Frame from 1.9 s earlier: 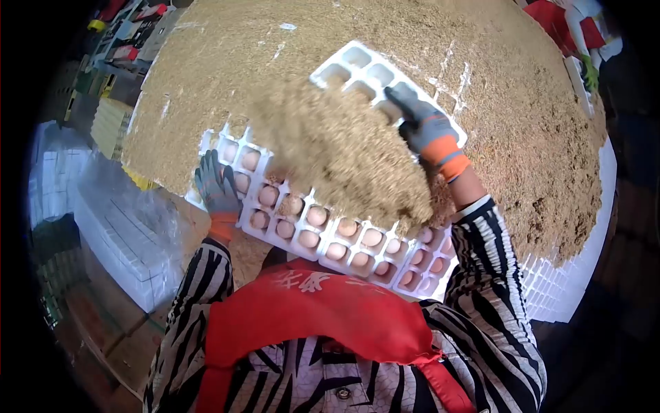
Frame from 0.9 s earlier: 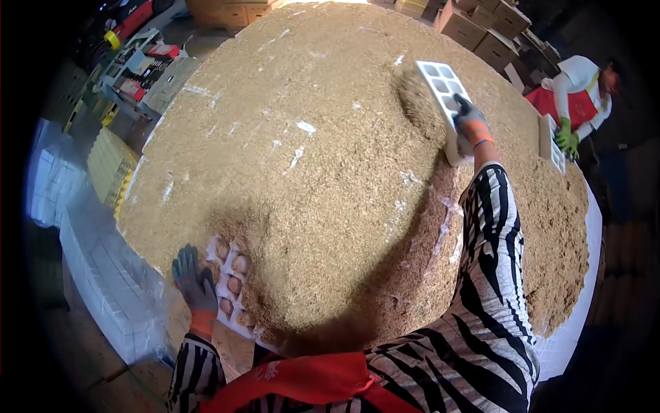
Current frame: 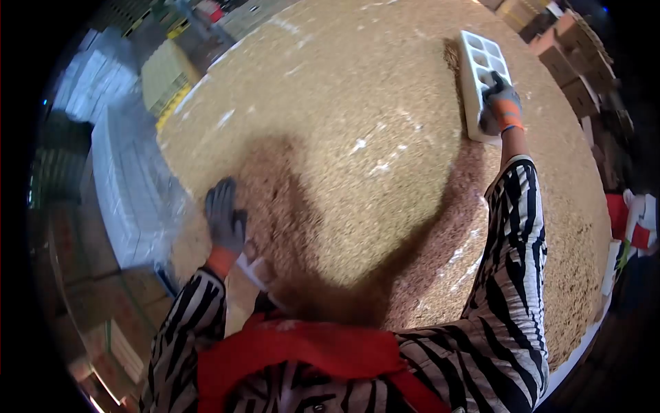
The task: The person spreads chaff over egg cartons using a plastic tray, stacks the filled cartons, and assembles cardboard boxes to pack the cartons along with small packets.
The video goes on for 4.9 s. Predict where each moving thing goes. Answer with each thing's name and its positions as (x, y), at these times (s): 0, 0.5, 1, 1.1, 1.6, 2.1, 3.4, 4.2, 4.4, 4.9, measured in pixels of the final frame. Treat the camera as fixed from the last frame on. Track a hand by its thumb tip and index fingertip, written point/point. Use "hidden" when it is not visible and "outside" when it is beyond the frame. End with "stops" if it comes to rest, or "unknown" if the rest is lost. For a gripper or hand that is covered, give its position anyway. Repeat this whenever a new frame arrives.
white compartment tray: (485, 83) (292, 155) (200, 151) (220, 151) (422, 317) (454, 218) (537, 210) (505, 315) (482, 344) (464, 381)
left hand: (240, 212)/(233, 181) (229, 199)/(220, 174) (194, 154)/(201, 142) (190, 146)/(197, 133) (279, 161)/(284, 134) (290, 161)/(297, 137) (350, 223)/(362, 194) (352, 200)/(365, 177) (358, 192)/(372, 173) (340, 248)/(351, 229)
right hand: (488, 90)/(493, 76) (300, 182)/(288, 150) (197, 169)/(206, 138) (217, 160)/(228, 135) (393, 304)/(424, 306) (427, 214)/(436, 214) (503, 209)/(519, 194) (501, 309)/(508, 313) (477, 345)/(499, 348) (450, 391)/(475, 383)

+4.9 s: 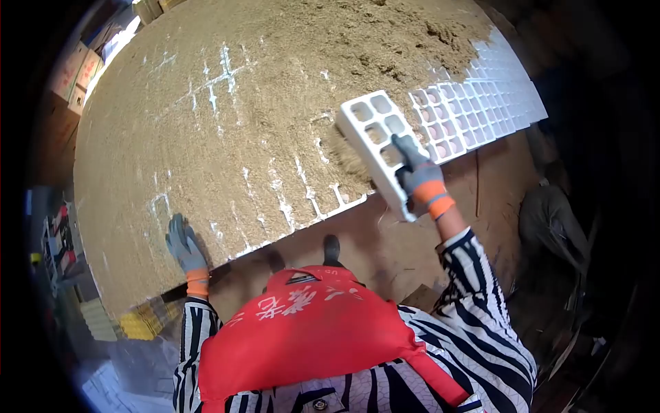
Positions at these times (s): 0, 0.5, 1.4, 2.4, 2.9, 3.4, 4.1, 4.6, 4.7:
white compartment tray: (385, 152) (439, 176) (319, 47) (429, 110) (495, 125) (317, 44) (470, 74) (507, 96) (491, 97)
left hand: (186, 229)/(178, 216) (218, 224)/(205, 208) (233, 200)/(219, 183) (237, 173)/(224, 161) (289, 130)/(280, 113) (311, 133)/(299, 115) (292, 121)/(282, 109) (294, 113)/(283, 104) (293, 110)/(283, 101)
right hand: (397, 171)/(394, 139) (438, 195)/(435, 164) (312, 52)/(320, 34) (431, 130)/(429, 105) (486, 131)/(491, 118) (320, 56)/(308, 42) (469, 70)/(475, 60) (510, 99)/(513, 89) (496, 108)/(497, 97)

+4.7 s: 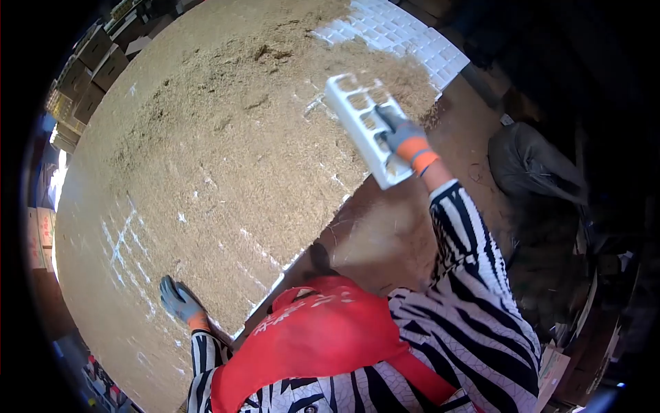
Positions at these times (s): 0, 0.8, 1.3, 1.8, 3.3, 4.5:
white compartment tray: (371, 127) (233, 189) (215, 120) (389, 32) (342, 42) (275, 32)
left hand: (178, 285)/(168, 279) (232, 252)/(209, 244) (232, 264)/(213, 254) (235, 267)/(215, 257) (227, 293)/(209, 285) (193, 288)/(184, 282)
right hand: (383, 139)/(381, 119) (253, 199)/(229, 186) (212, 126)/(204, 110) (401, 35)/(402, 37) (332, 38)/(336, 28) (273, 28)/(277, 24)

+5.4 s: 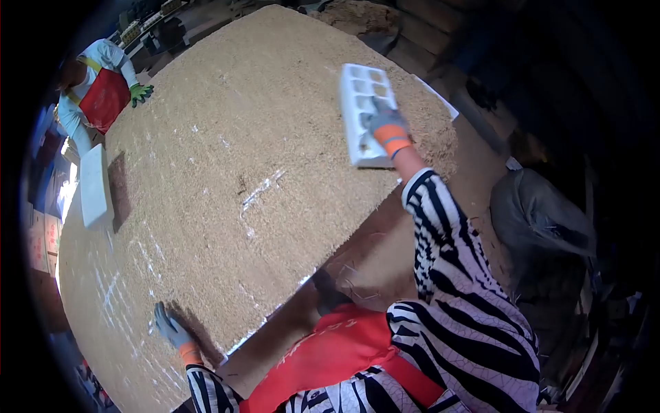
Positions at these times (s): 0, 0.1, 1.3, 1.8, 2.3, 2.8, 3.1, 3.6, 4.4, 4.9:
white compartment tray: (370, 114) (338, 133) (380, 227) (402, 127) (390, 67) (386, 51) (421, 50) (419, 73) (358, 36) (327, 40)
left hand: (169, 313)/(160, 304) (180, 310)/(171, 301) (295, 266)/(273, 260) (361, 228)/(338, 212) (367, 192)/(349, 173) (366, 186)/(348, 167) (412, 100)/(403, 85) (416, 79)/(405, 68) stops
right hand: (360, 126)/(367, 110) (341, 154)/(342, 138) (397, 227)/(382, 217) (422, 145)/(409, 127) (402, 67)/(393, 60) (399, 59)/(386, 46) (425, 55)/(423, 49) (423, 71)/(418, 69) (365, 38)/(356, 39) (346, 37)/(341, 32)

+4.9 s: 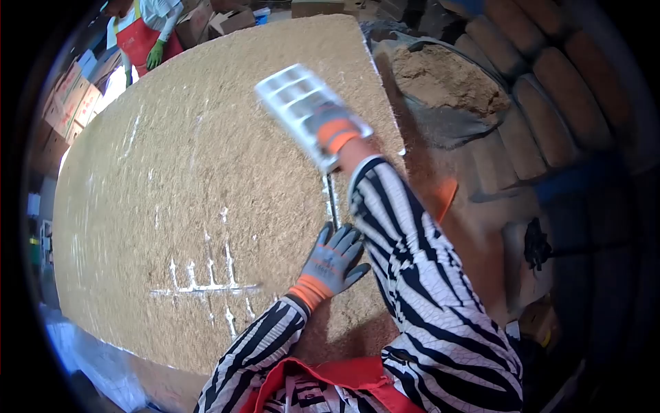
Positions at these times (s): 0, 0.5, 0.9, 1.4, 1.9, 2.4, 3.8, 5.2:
white compartment tray: (309, 114) (319, 145) (176, 337) (448, 318) (238, 398) (477, 383) hidden hidden
set of chaff-filled foam egg cartons: hidden (301, 322) (301, 322) (301, 322) (301, 322) (301, 322) (303, 350) (132, 298)
left hand: (366, 270)/(361, 242) (317, 336)/(312, 312) (183, 404)/(176, 396) (211, 397)/(208, 389) outside outside (251, 383)/(256, 371) (93, 322)/(94, 316)
right hand: (343, 120)/(347, 103) (321, 149)/(334, 124) (188, 335)/(178, 321) (449, 318)/(462, 306) (267, 390)/(254, 375) (500, 382)/(503, 374) (418, 360)/(414, 338) (174, 328)/(178, 304)

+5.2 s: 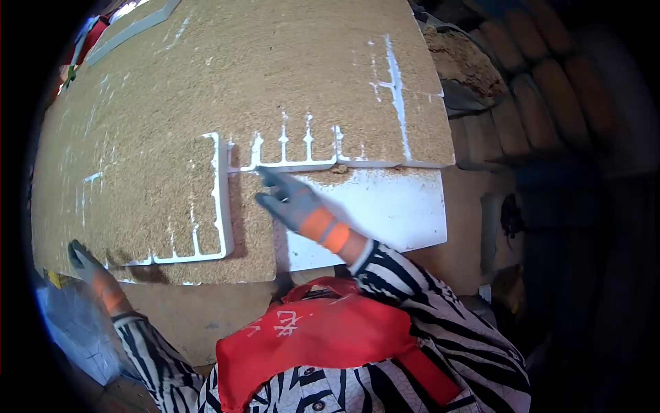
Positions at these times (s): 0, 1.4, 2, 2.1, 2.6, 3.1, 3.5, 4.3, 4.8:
set of chaff-filled foam egg cartons: (146, 204) (203, 215) hidden hidden hidden hidden hidden hidden hidden
set of chaff-filled foam egg cartons: (345, 119) (380, 144) (151, 242) (146, 230) (151, 172) stops
set of chaff-filled foam egg cartons: (345, 57) (345, 57) (345, 57) (345, 57) (345, 57) (380, 63) (377, 73) (208, 98) (134, 128)
left hand: (83, 241)/(82, 237) (333, 165)/(321, 164) (82, 276)/(89, 263) (81, 272)/(94, 265) (257, 53)/(274, 62) (316, 57)/(319, 65) (328, 59)/(328, 61) (120, 111)/(129, 124) (63, 154)/(72, 144)
right hand: (262, 197)/(267, 171) (471, 177)/(457, 178) (215, 237)/(231, 202) (191, 240)/(215, 199) (405, 97)/(411, 87) (442, 74)/(434, 72) (440, 89)/(432, 88) (281, 95)/(282, 87) (245, 136)/(248, 133)

